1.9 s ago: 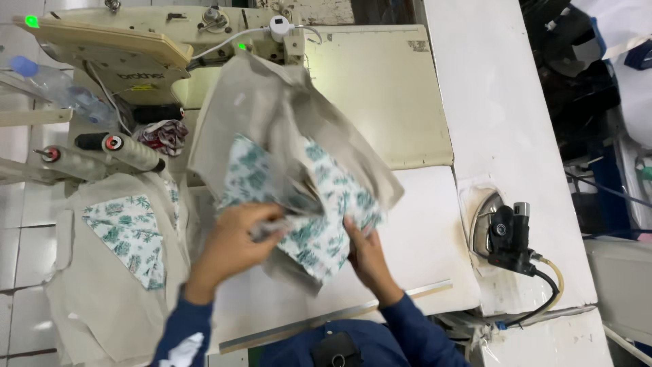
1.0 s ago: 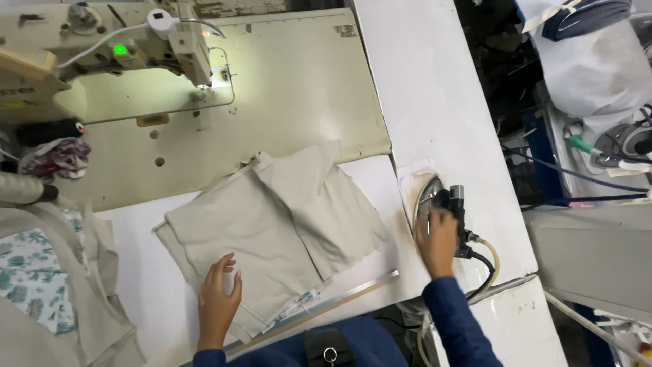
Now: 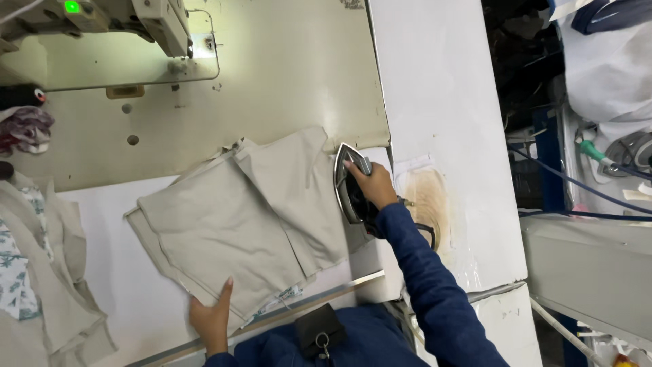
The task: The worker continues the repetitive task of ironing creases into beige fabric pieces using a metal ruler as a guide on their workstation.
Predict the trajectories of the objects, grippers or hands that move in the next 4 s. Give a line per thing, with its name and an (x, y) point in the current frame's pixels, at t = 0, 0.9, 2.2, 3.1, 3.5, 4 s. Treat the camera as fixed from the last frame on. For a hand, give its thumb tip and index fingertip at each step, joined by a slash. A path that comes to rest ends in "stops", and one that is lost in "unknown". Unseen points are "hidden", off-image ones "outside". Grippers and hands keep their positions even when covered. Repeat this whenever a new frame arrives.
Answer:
steam iron with black handle: (356, 191) (438, 226) stops
beige shorts with floral pockets: (242, 226) (277, 204) outside hidden hidden hidden
beige shorts with floral pockets: (41, 275) (41, 275) (41, 275) (28, 278) (232, 275) (207, 208)
left hand: (231, 285)/(203, 294) (325, 285)/(318, 236) (158, 304)/(138, 276) outside/(52, 365) (75, 361)/(83, 343) outside
right hand: (347, 169)/(365, 186) (351, 276)/(345, 275) outside (36, 340)/(47, 337) (364, 333)/(385, 286) (481, 241)/(465, 192)

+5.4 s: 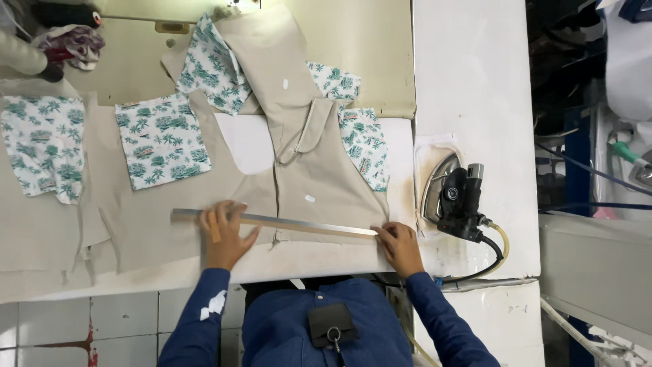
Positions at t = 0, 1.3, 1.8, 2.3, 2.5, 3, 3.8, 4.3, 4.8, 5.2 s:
steam iron with black handle: (454, 200) (454, 200) (454, 200) (450, 197) (454, 199) (408, 254) (340, 258) (336, 257) (321, 258) (297, 249)
long metal ruler: (277, 223) (283, 224) (281, 224) (295, 227) (294, 226) (296, 226) (298, 230) (298, 230) (297, 229) (283, 225)
left hand: (258, 235)/(245, 215) (364, 246)/(368, 245) (366, 244)/(368, 244) (366, 245)/(367, 245) (367, 245)/(368, 245) (363, 243)/(367, 239) (282, 245)/(281, 241) (275, 246)/(280, 242) (283, 237)/(282, 239) (265, 232)/(261, 227)
right hand: (381, 246)/(375, 234) (380, 249)/(385, 235) (380, 242)/(386, 237) (469, 153)/(479, 170) (490, 170)/(471, 189) (395, 269)/(413, 269) (323, 272)/(340, 270) (319, 266)/(334, 265) (306, 271)/(319, 267) (278, 266)/(296, 257)

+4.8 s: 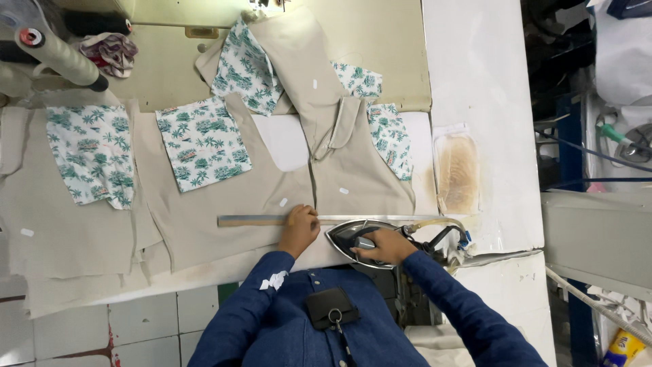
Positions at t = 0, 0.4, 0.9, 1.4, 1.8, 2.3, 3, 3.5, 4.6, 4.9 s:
steam iron with black handle: (367, 244) (345, 236) (326, 238) (299, 245) (286, 250) (289, 249) (267, 254) (248, 257) (206, 261) (185, 267)
long metal ruler: (336, 219) (328, 216) (336, 211) (334, 212) (331, 214) (280, 228) (283, 226) stops
left hand: (320, 228)/(319, 230) (307, 224)/(302, 220) (282, 241)/(276, 240) (254, 247)/(251, 249) (241, 250)/(238, 242) (173, 271)/(171, 264) (225, 254)/(219, 255) (205, 258)/(198, 260) (107, 279)/(110, 271) (119, 324)/(118, 319)
right hand: (354, 256)/(361, 253) (329, 253)/(340, 245) (311, 259)/(325, 253) (280, 268)/(298, 259) (268, 270)/(286, 262) (269, 267)/(288, 259) (246, 277)/(263, 266) (221, 276)/(246, 268) (181, 291)/(209, 272) (156, 296)/(185, 278)

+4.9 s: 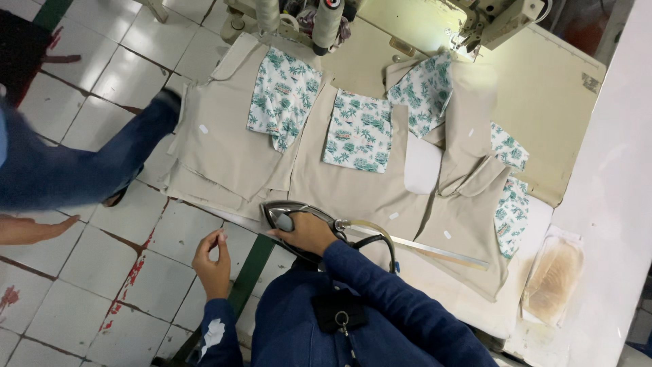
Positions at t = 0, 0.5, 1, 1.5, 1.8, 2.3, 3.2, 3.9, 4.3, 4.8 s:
steam iron with black handle: (297, 226) (366, 248) (521, 344) (574, 301) stops
long metal ruler: (379, 236) (379, 236) (376, 239) (398, 269) (411, 279) stops
beige shorts with floral pockets: (430, 196) (430, 196) (430, 196) (430, 196) (430, 196) (420, 191) (440, 219) (517, 115) (446, 268) (417, 169)
left hand: (223, 242)/(224, 237) (288, 216)/(288, 211) (392, 248)/(390, 244) (403, 289)/(403, 283) (378, 204)/(376, 200) (353, 120)/(348, 110) (467, 234)/(473, 237) (404, 111)/(399, 100) (306, 168)/(272, 187) (326, 177)/(302, 161)
right hand: (270, 238)/(290, 236) (328, 252)/(347, 256) (518, 322)/(507, 345) (579, 282)/(562, 302) (550, 248)/(583, 247) (416, 133)/(422, 122) (423, 281)/(420, 267) (581, 324)/(584, 315) (587, 306)/(605, 285) (487, 248)/(506, 245)

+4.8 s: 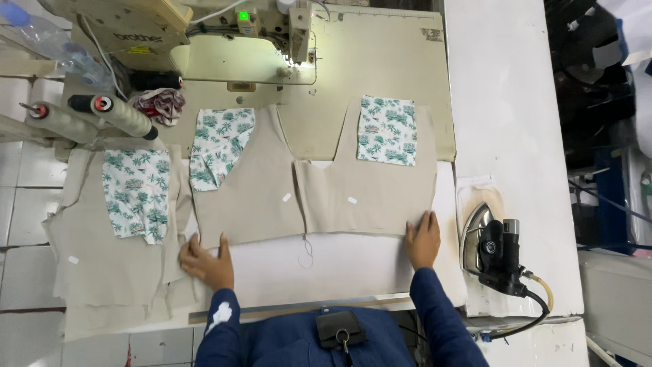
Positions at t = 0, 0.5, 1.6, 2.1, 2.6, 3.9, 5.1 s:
steam iron with black handle: (493, 250) (493, 250) (493, 250) (493, 250) (493, 250) (491, 294) (383, 301)
long metal ruler: (326, 308) (326, 308) (306, 313) (318, 268) (326, 261) (330, 261) (335, 269)
beige shorts with floral pockets: (308, 189) (309, 189) (307, 218) stops
left hand: (226, 238)/(193, 237) (203, 237)/(203, 243) (314, 317)/(314, 304) (310, 269)/(295, 262) (367, 293)/(363, 278) (414, 281)/(415, 283) (314, 279)/(307, 275)
right hand: (411, 227)/(427, 216) (421, 211)/(432, 211) (354, 314)/(357, 307) (371, 273)/(371, 266) (422, 281)/(423, 274) (474, 283)/(483, 294) (363, 305)/(370, 296)

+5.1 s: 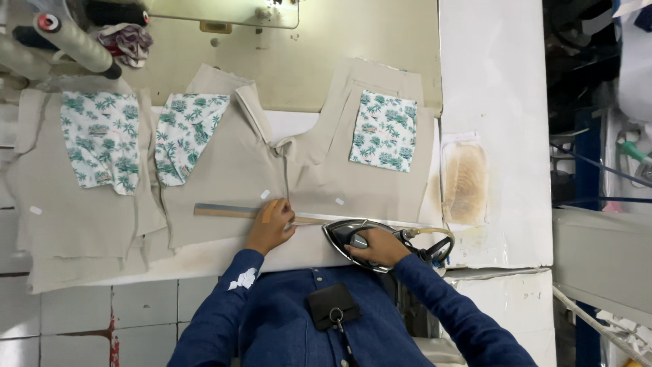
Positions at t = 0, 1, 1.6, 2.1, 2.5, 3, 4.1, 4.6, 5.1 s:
steam iron with black handle: (364, 245) (313, 236) (312, 236) (283, 240) (261, 241) (242, 247) (202, 248) (174, 244) (376, 251)
long metal ruler: (316, 218) (312, 217) (276, 220) stops
left hand: (295, 232)/(288, 228) (271, 224)/(266, 221) (246, 246)/(239, 224) (243, 235)/(232, 236) (221, 238)/(212, 240) (201, 239)/(192, 243) (121, 274)/(109, 265) (117, 303)/(109, 297) (275, 220)/(280, 216)
right hand: (343, 253)/(351, 245) (289, 252)/(303, 243) (293, 250)/(304, 241) (261, 260)/(276, 252) (241, 257)/(258, 249) (222, 268)/(241, 256) (173, 271)/(201, 255) (141, 269)/(173, 258) (375, 236)/(379, 257)

